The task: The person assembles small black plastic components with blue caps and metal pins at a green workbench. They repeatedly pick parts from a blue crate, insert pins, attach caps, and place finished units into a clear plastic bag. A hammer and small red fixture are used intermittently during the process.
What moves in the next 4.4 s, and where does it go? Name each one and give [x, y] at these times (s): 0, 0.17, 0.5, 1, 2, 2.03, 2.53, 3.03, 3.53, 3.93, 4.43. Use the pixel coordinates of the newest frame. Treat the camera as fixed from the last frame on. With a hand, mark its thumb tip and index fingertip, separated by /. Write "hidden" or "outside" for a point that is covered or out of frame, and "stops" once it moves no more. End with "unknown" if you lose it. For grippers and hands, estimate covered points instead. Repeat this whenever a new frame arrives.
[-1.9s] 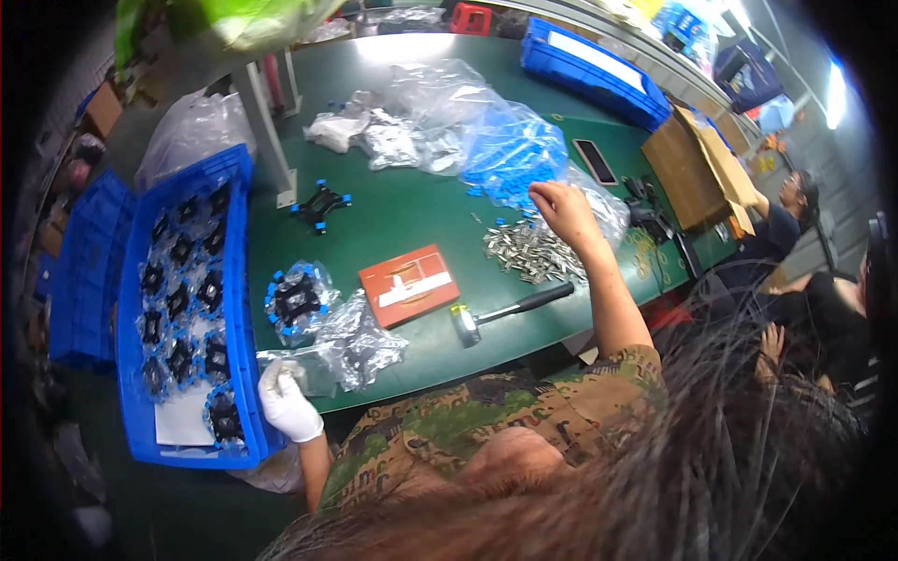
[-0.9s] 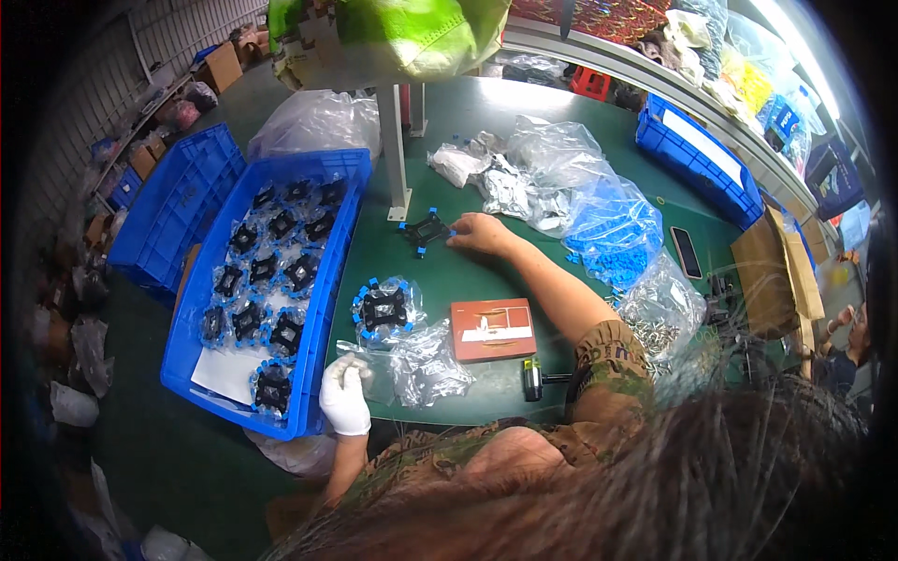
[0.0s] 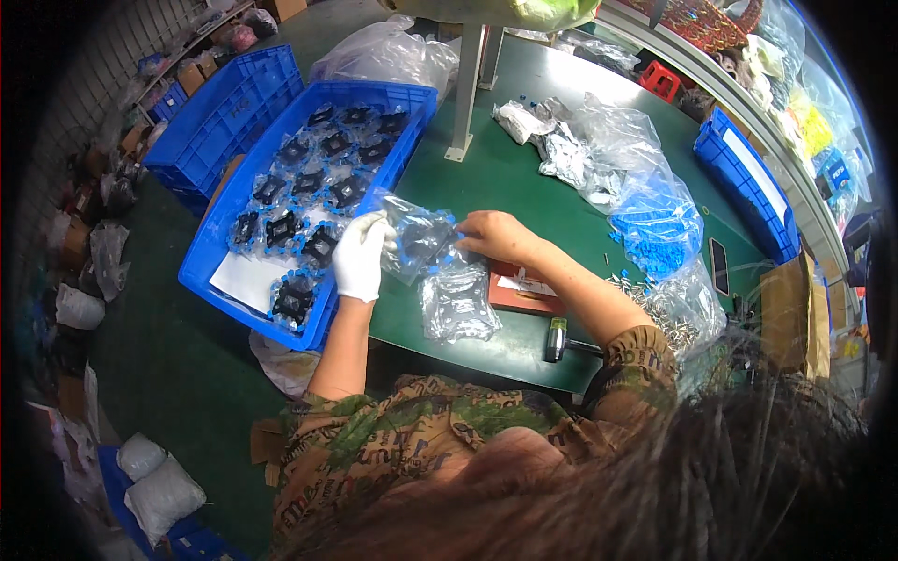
black X-shaped bracket with blue caps: [431, 234] [429, 239] [437, 191] [433, 214] [439, 233] [439, 234] [437, 235] [438, 227] [438, 228] stops
small clear plastic bag: [411, 226] [418, 221] [406, 222] [421, 243] hidden hidden hidden hidden hidden hidden hidden
left hand: [379, 225]/[381, 216] [386, 218]/[388, 210] [383, 218]/[384, 209] [398, 215]/[389, 200] [415, 240]/[408, 235] [417, 239]/[410, 235] [424, 246]/[408, 241] [425, 234]/[412, 229] [421, 229]/[409, 225] [422, 231]/[413, 227] [419, 240]/[414, 230]
right hand: [459, 245]/[458, 231] [458, 244]/[457, 228] [465, 206]/[466, 198] [468, 228]/[467, 210] [460, 216]/[462, 213] [458, 215]/[461, 213] [447, 215]/[446, 210] [443, 209]/[442, 205] [456, 214]/[450, 215] [455, 225]/[448, 221] [456, 236]/[452, 230]

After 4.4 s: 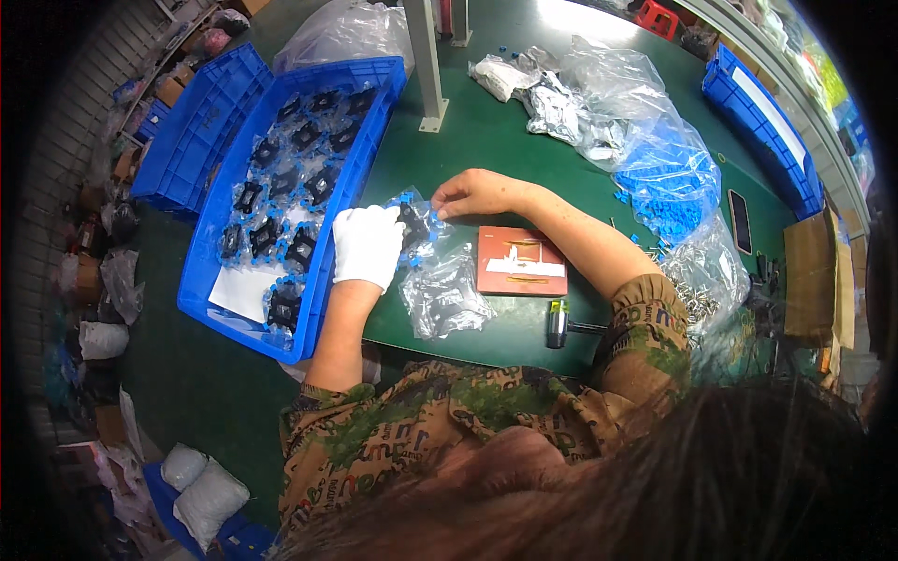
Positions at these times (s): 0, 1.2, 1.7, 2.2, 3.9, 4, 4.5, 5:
black X-shaped bracket with blue caps: [411, 224] [407, 221] [393, 209] hidden [236, 286] stops
stack of blue-capped brackets layered with plastic: [411, 230] [421, 235] [411, 225] [445, 222] [232, 294] [235, 298] [237, 293] [242, 296]
left hand: [401, 226]/[394, 216] [402, 219]/[400, 181] [400, 205]/[404, 172] [442, 202]/[438, 167] [238, 284]/[226, 251] [242, 289]/[235, 257] [241, 289]/[231, 270] [243, 289]/[239, 285]
right hand: [440, 216]/[437, 208] [507, 250]/[497, 240] [637, 216]/[626, 209] [632, 225]/[621, 219] [669, 239]/[661, 229] [669, 237]/[662, 227] [659, 240]/[654, 232] [643, 243]/[637, 234]

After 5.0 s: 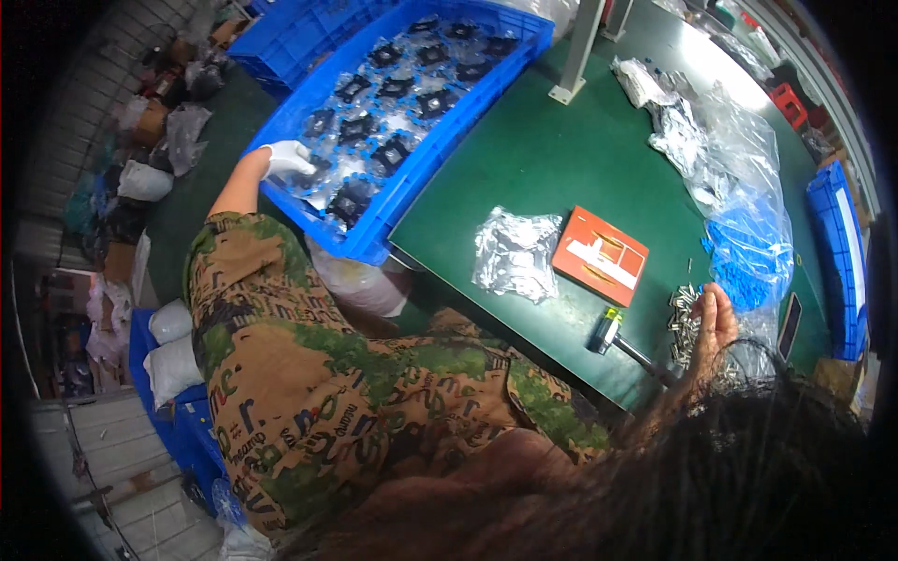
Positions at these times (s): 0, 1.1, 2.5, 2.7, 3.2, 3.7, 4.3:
stack of blue-capped brackets layered with plastic: [310, 178] [315, 181] [336, 280] stops
plain black X-shaped bracket: hidden hidden hidden hidden [504, 199] [445, 183] [460, 297]
small clear plastic bag: hidden hidden hidden hidden [504, 199] [448, 184] [464, 292]
left hand: [311, 174]/[308, 169] [315, 182]/[306, 167] [476, 242]/[471, 234] [508, 234]/[497, 210] [496, 181]/[498, 159] [436, 182]/[432, 148] [443, 293]/[457, 273]
right hand: [708, 296]/[706, 285] [691, 284]/[690, 277] [686, 272]/[684, 258] [671, 261]/[672, 246] [665, 265]/[665, 250] [661, 260]/[661, 248] [734, 286]/[731, 272]

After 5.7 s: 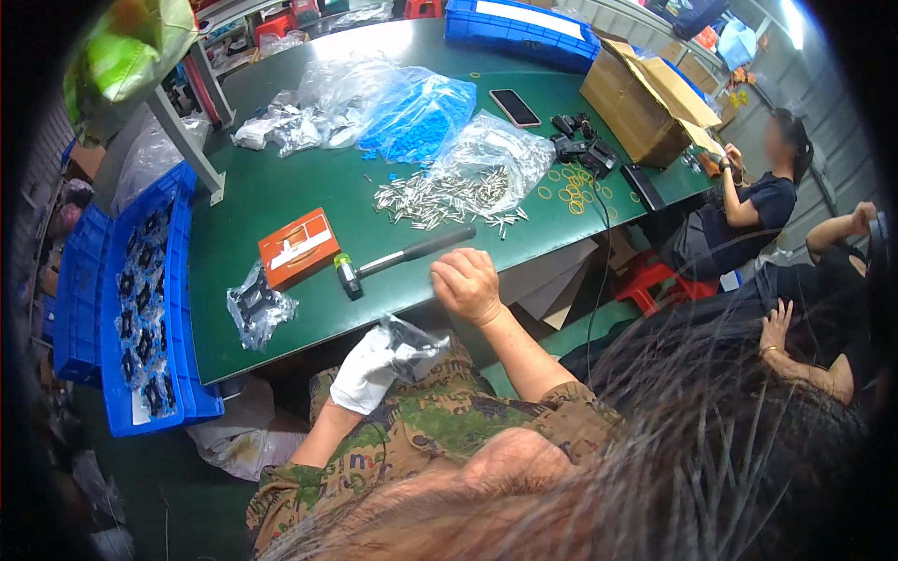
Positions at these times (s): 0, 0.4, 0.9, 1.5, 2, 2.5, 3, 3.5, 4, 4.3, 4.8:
plain black X-shaped bracket: [413, 346] [404, 400] [368, 406] [418, 325] [422, 329] [420, 341] [426, 342] [427, 351] [417, 363] [422, 381] [399, 374]
small clear plastic bag: [417, 348] [411, 402] [374, 407] [419, 327] [423, 331] [421, 343] [427, 345] [428, 353] [417, 366] [424, 384] [400, 378]
small metal pin: hidden hidden hidden hidden hidden hidden [464, 280] [438, 292] [418, 292] [407, 308] [418, 307]
left hand: [394, 350]/[398, 336] [386, 384]/[395, 374] [359, 419]/[375, 392] [396, 320]/[415, 299] [403, 337]/[420, 308] [403, 335]/[421, 318] [404, 337]/[427, 323] [412, 340]/[431, 333] [414, 343]/[421, 327] [418, 369]/[432, 351] [398, 367]/[409, 359]
right hand: [436, 274]/[436, 267] [486, 281]/[488, 275] [507, 238]/[507, 229] [494, 266]/[493, 255] [492, 278]/[493, 257] [501, 280]/[492, 265] [471, 291]/[465, 282] [448, 298]/[443, 288] [432, 303]/[422, 294] [422, 318]/[411, 308] [429, 317]/[419, 312]

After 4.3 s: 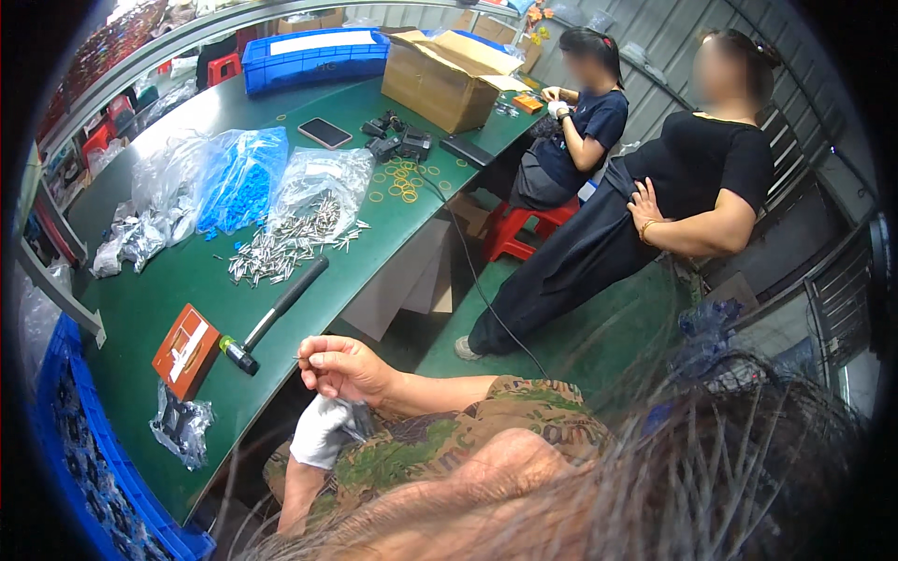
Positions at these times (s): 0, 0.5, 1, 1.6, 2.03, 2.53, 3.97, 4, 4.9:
plain black X-shaped bracket: [352, 418] [330, 423] [320, 417] [320, 408] [313, 404] [301, 406] [262, 385] [262, 384] [252, 376]
small clear plastic bag: [355, 419] [332, 426] [323, 418] [322, 410] [314, 403] [303, 406] [262, 353] [262, 348] [213, 168]
small metal pin: [300, 358] [309, 352] [310, 350] [316, 375] [320, 393] [294, 287] hidden hidden hidden
left hand: [342, 409]/[346, 387] [325, 417]/[330, 405] [308, 409]/[312, 391] [312, 406]/[307, 382] [314, 409]/[305, 385] [281, 408]/[280, 385] [263, 406]/[266, 390] [265, 407]/[270, 393] [240, 390]/[240, 371]
right hand: [317, 360]/[303, 355] [323, 356]/[312, 356] [324, 353]/[313, 351] [321, 358]/[313, 361] [332, 390]/[324, 387] [307, 294]/[299, 290] [258, 307]/[257, 325] [258, 302]/[255, 321] [205, 169]/[202, 159]

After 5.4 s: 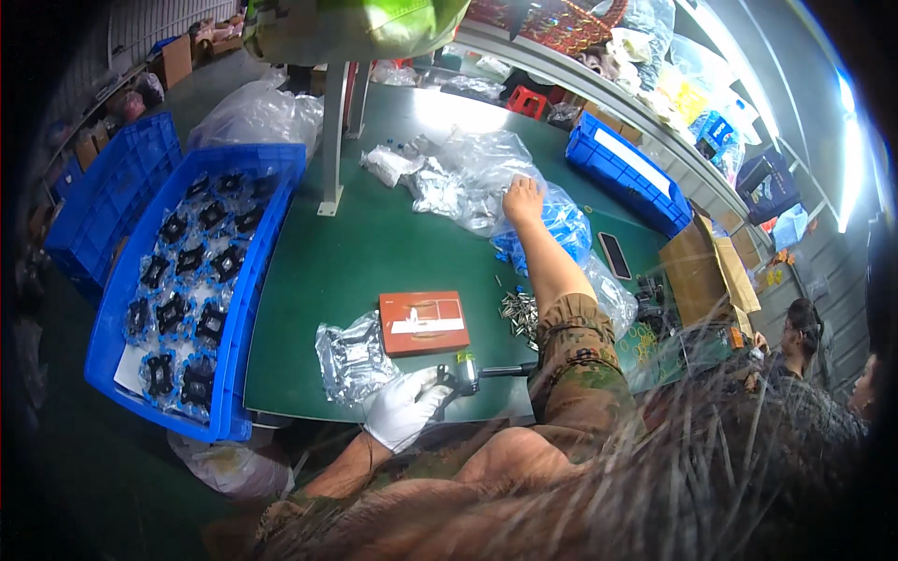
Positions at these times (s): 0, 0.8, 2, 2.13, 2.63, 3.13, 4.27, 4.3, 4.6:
plain black X-shaped bracket: [443, 388] [426, 389] [469, 440] [469, 437] [464, 447] [469, 451] [455, 473] [454, 474] [457, 467]
small bunch of metal pins: hidden [554, 334] [557, 302] [565, 300] [485, 447] [477, 448] [458, 467] stops
left hand: [444, 393]/[438, 373] [419, 380]/[427, 360] [474, 446]/[485, 430] [472, 442]/[483, 425] [461, 451]/[466, 443] [469, 457]/[467, 450] [453, 475]/[454, 485] [453, 476]/[453, 486] [453, 473]/[448, 481]
right hand: [504, 192]/[516, 178] [554, 342]/[553, 332] [558, 309]/[559, 300] [568, 304]/[567, 294] [490, 446]/[489, 439] [477, 455]/[482, 445] [462, 468]/[460, 461] [461, 468]/[459, 462] [463, 460]/[462, 455]

